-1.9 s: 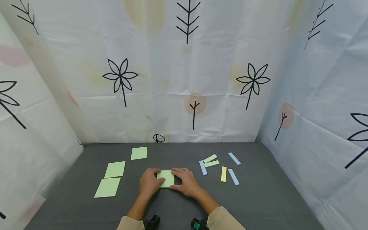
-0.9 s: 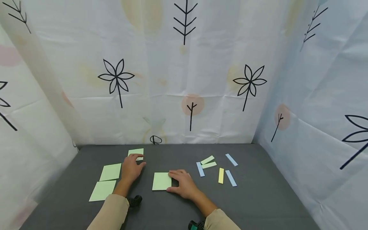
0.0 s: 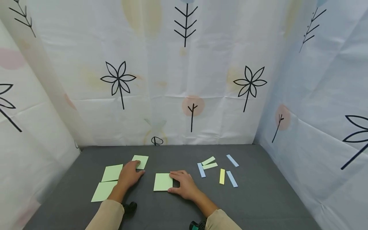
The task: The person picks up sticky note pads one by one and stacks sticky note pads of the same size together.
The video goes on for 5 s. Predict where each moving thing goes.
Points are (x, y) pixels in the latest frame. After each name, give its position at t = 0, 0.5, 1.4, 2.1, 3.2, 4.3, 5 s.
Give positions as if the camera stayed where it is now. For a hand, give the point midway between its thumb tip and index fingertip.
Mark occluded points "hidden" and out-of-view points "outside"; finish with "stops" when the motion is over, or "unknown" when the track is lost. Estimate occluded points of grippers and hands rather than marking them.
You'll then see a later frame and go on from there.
left hand: (140, 167) (140, 170) (139, 172) (137, 174) (135, 171) (134, 171) (131, 169)

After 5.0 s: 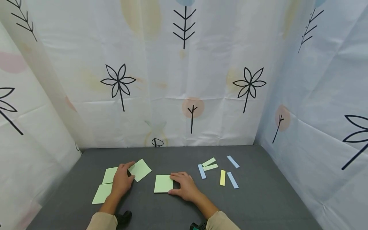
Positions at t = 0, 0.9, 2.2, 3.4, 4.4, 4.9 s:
light green square sticky note: (140, 170) (150, 181) (161, 183) stops
left hand: (131, 170) (139, 173) (158, 177) (161, 177) (161, 177) (159, 176)

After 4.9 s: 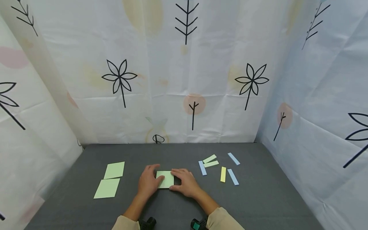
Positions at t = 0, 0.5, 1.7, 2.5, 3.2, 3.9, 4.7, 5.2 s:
light green square sticky note: (114, 170) (114, 170) (129, 167) (139, 173) stops
left hand: (160, 172) (140, 164) (134, 170) (142, 177) (138, 179) (136, 180) (136, 180) (138, 183)

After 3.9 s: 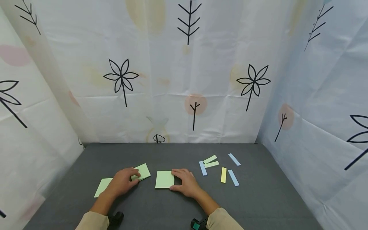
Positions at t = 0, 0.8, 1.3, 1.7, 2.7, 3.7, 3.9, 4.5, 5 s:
left hand: (137, 179) (137, 180) (138, 182) (140, 180) (139, 179) (136, 174) (133, 173) stops

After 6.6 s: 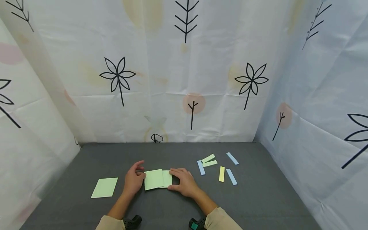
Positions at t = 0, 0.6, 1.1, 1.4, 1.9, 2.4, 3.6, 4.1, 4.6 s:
light green square sticky note: (154, 180) (157, 180) (159, 178) (159, 178) (162, 179) stops
left hand: (143, 169) (153, 171) (156, 170) (155, 170) (158, 169) (159, 169) (159, 169) (160, 170) (151, 173)

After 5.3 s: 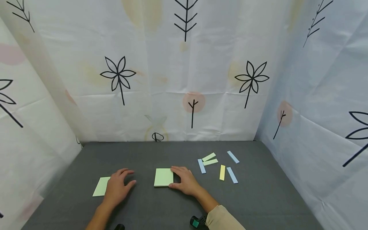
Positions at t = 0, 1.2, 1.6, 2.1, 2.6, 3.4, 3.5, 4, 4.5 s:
light green square sticky note: (104, 187) (109, 185) (121, 179) (131, 173) stops
left hand: (132, 178) (113, 184) (125, 179) (134, 176) (135, 176) (132, 175) stops

